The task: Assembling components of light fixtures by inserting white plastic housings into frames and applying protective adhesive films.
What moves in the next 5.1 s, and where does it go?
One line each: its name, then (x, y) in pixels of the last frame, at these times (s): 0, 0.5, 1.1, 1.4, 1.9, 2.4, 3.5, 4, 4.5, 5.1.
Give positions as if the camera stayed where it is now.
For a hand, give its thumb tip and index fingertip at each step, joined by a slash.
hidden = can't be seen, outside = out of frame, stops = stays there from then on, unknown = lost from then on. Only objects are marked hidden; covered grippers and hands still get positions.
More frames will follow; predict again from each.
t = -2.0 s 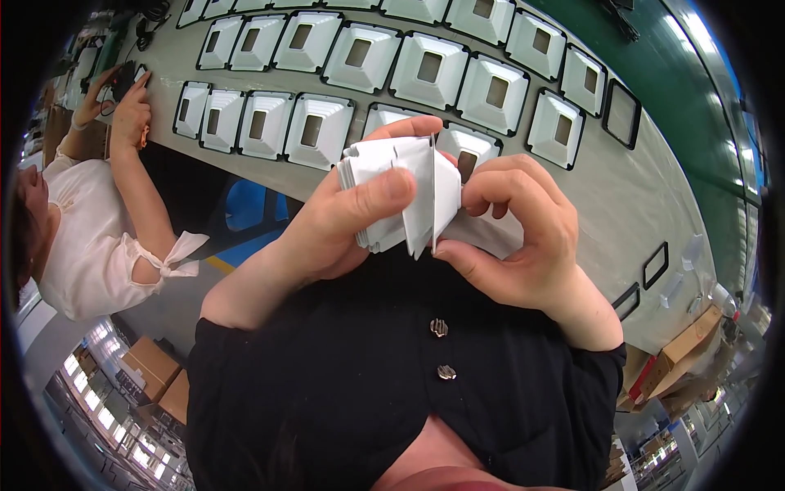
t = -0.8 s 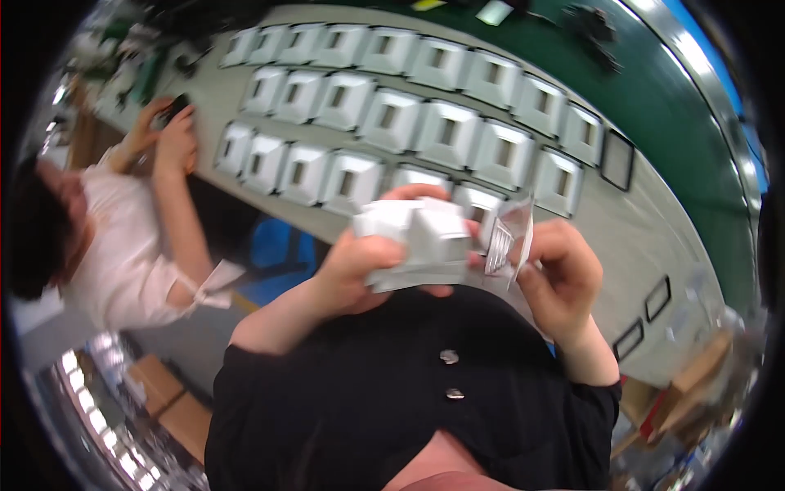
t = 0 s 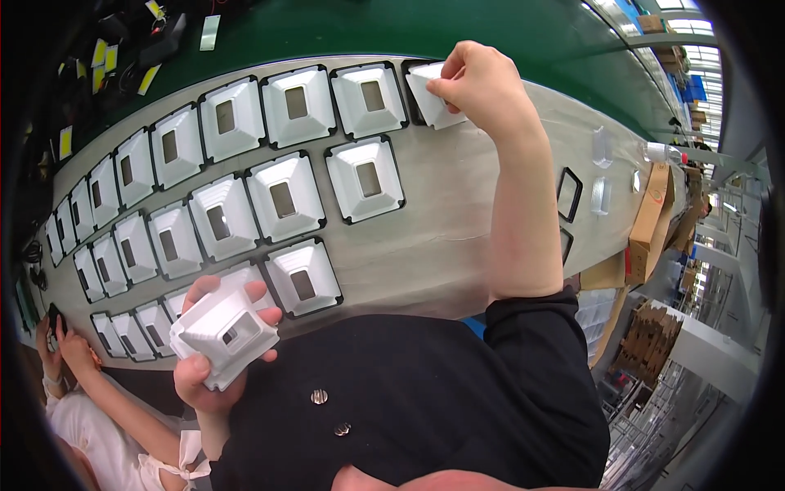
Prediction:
stack of white plastic housings: (224, 336) (222, 332) (224, 338) (209, 351) (217, 377) (195, 380) (154, 392) (140, 382) (148, 390) (218, 387)
white plastic housing: (435, 95) (433, 90) (431, 89) (430, 86) (433, 92) (467, 71) stops
white housing in black frame: (365, 179) (365, 179) (365, 179) (365, 179) (365, 179) (365, 179) (352, 271) (344, 280) (324, 268) (312, 281)
left hand: (203, 363)/(212, 269) (198, 360)/(209, 270) (203, 367)/(211, 273) (189, 383)/(191, 282) (217, 396)/(214, 298) (180, 410)/(174, 318) (148, 412)/(134, 367) (131, 400)/(124, 358) (138, 411)/(127, 373) (212, 428)/(183, 342)
right hand: (436, 89)/(448, 86) (430, 80)/(442, 74) (423, 86)/(434, 79) (439, 79)/(454, 60) (447, 82)/(451, 63) (416, 167)/(420, 138) (342, 195)/(337, 155) (382, 290)/(374, 237) (361, 278)/(341, 211) (359, 315)/(301, 248)

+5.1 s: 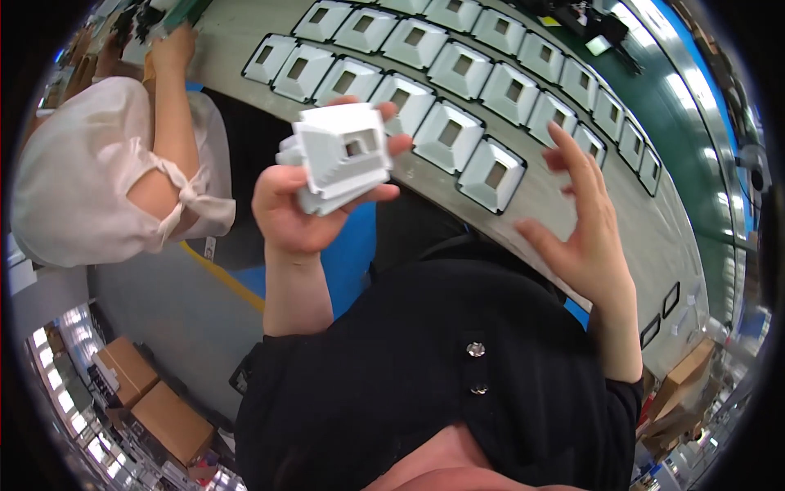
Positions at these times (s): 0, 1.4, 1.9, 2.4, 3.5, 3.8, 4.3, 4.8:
stack of white plastic housings: (340, 156) (683, 371) (689, 364) stops
shallow cardboard tray: hidden (698, 413) (698, 410) (697, 403) (671, 418) stops
small stack of white plastic housings: hidden (690, 386) (690, 386) (690, 386) (631, 426) (634, 430) (631, 433) (688, 360)
left hand: (293, 171)/(358, 95) (626, 312)/(654, 299) (635, 312)/(657, 308) (645, 321)/(663, 318) (653, 297)/(671, 294) (653, 298)/(670, 296) (641, 293)/(659, 290) (634, 290)/(647, 289)
right hand: (523, 220)/(556, 125) (684, 366)/(682, 361) (679, 408)/(667, 396) (675, 404)/(674, 401) (631, 427)/(634, 425) (639, 428)/(631, 424) (635, 436)/(635, 433) (689, 369)/(691, 362)

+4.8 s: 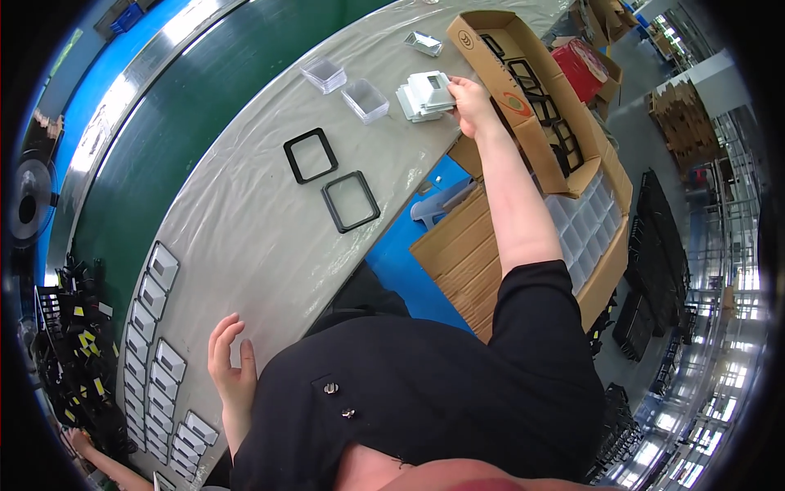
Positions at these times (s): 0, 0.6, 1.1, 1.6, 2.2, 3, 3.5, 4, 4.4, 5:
stack of white plastic housings: (417, 106) (405, 82) (364, 61) stops
small stack of white plastic housings: (430, 91) (407, 74) (365, 54) stops
few black plastic frames: hidden hidden (560, 160) (550, 156) (511, 87) (272, 173) stops
bunch of black plastic frames: hidden hidden (545, 101) (545, 101) (545, 101) (545, 101) (536, 98) (517, 79) (533, 105) (331, 160)
left hand: (245, 342)/(241, 325) (240, 334)/(239, 318) (230, 328)/(230, 312) (243, 325)/(243, 308) (343, 237)/(328, 178) (312, 229)/(289, 183) (302, 232)/(284, 193) (304, 231)/(290, 192) (304, 231)/(288, 192) (320, 231)/(265, 188)
right hand: (446, 82)/(439, 77) (418, 94)/(405, 70) (546, 107)/(563, 88) (546, 153)/(551, 137) (515, 98)/(511, 83) (547, 166)/(553, 143) (529, 90)/(544, 88) (502, 104)/(519, 83) (519, 104)/(526, 92) (313, 198)/(272, 160)

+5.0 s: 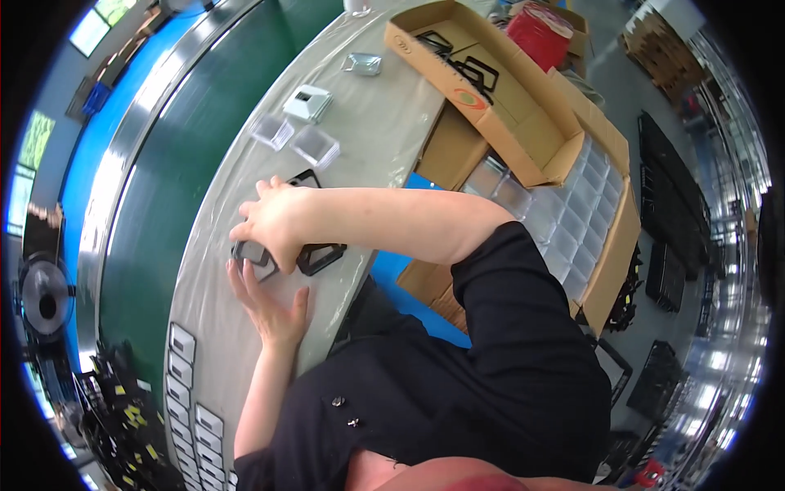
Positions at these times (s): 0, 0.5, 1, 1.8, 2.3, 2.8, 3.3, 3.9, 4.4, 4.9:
bunch of black plastic frames: (466, 69) (458, 64) (452, 68) (296, 178) (275, 220) stops
black plastic frame: hidden hidden hidden hidden hidden hidden (275, 245) (269, 270) (257, 395) (261, 399)
black plastic frame: hidden hidden hidden hidden (457, 63) (463, 39) (420, 31) (333, 26) (261, 363) (258, 364)
black plastic frame: hidden hidden hidden (424, 43) (424, 43) (424, 43) (394, 28) (353, 12) (261, 344) (254, 350)
left hand: (306, 287)/(245, 262) (307, 283)/(261, 255) (307, 282)/(265, 252) (296, 292)/(243, 270) (305, 283)/(263, 252) (300, 286)/(262, 255) (310, 262)/(280, 242) (291, 295)/(277, 298) (288, 406)/(255, 398) (278, 414)/(240, 390)
right hand: (288, 261)/(245, 234) (454, 47)/(495, 52) (453, 78)/(464, 72) (293, 167)/(287, 152) (458, 53)/(458, 49) (464, 46)/(470, 49) (458, 22)/(461, 14) (343, 14)/(342, 3) (250, 320)/(228, 309) (330, 118)/(353, 95)

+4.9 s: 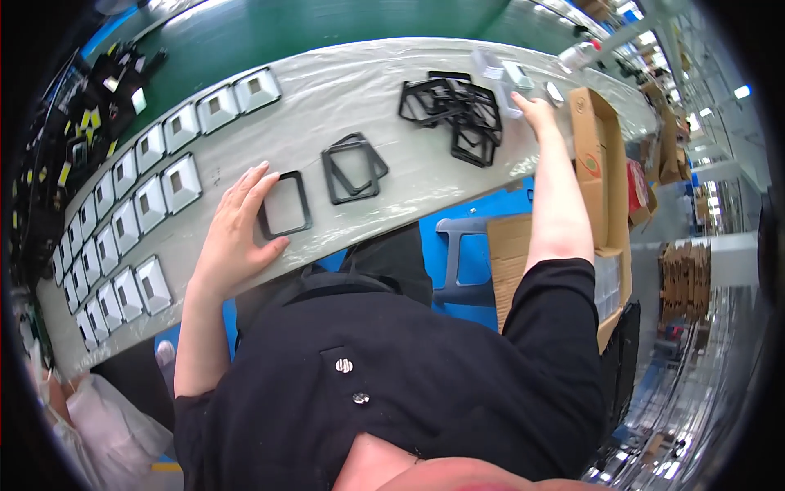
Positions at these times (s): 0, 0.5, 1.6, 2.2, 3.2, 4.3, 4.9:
black plastic frame: (283, 205) (261, 196) (254, 208) (258, 219) (257, 210) (226, 152) (226, 152)
black plastic frame: (350, 172) (350, 172) (350, 172) (350, 172) (350, 172) (353, 167) (264, 182)
clear plastic cover: (513, 101) (532, 106) (266, 210) (258, 219) (257, 210) (226, 152) (226, 152)
clear plastic cover: hidden hidden hidden hidden hidden (503, 99) (331, 164)
left hand: (278, 238)/(274, 175) (273, 231)/(238, 167) (277, 262)/(190, 160) (283, 277)/(197, 175) (264, 244)/(236, 185) (346, 200)/(351, 142) (296, 222)/(231, 140)
right hand: (509, 95)/(525, 100) (537, 91)/(542, 89) (256, 202)/(259, 157) (262, 217)/(265, 168) (271, 240)/(265, 212) (501, 103)/(518, 92) (358, 140)/(352, 120)

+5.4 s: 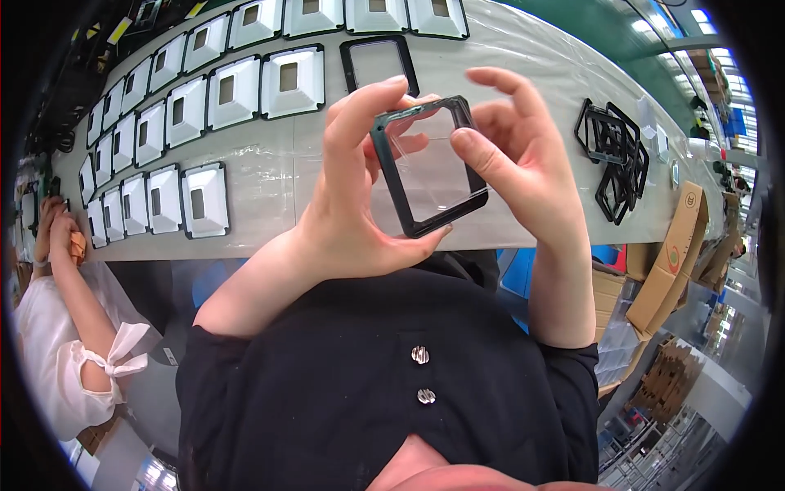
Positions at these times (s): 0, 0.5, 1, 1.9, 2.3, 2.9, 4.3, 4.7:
black plastic frame: (429, 166) (443, 172) (438, 177) (383, 168) (285, 173) (259, 172) stops
black plastic frame: (525, 156) (525, 156) (525, 156) (525, 156) (525, 156) (523, 165) (476, 188) (458, 177)
clear plastic cover: (434, 166) (443, 184) (435, 179) (383, 168) (284, 172) (259, 172) stops
clear plastic cover: hidden hidden hidden hidden hidden (637, 114) (459, 183) (461, 183)
left hand: (438, 230)/(385, 71) (441, 230)/(395, 75) (442, 235)/(399, 80) (369, 202)/(382, 138) (279, 210)/(282, 152) (480, 211)/(512, 147) (485, 252)/(470, 88) (466, 229)/(449, 91)
right hand: (460, 136)/(470, 82) (463, 169)/(449, 108) (457, 174)/(459, 113) (387, 202)/(387, 166) (580, 186)/(579, 160) (637, 123)/(645, 134) (478, 181)/(493, 118) (487, 188)/(463, 121)

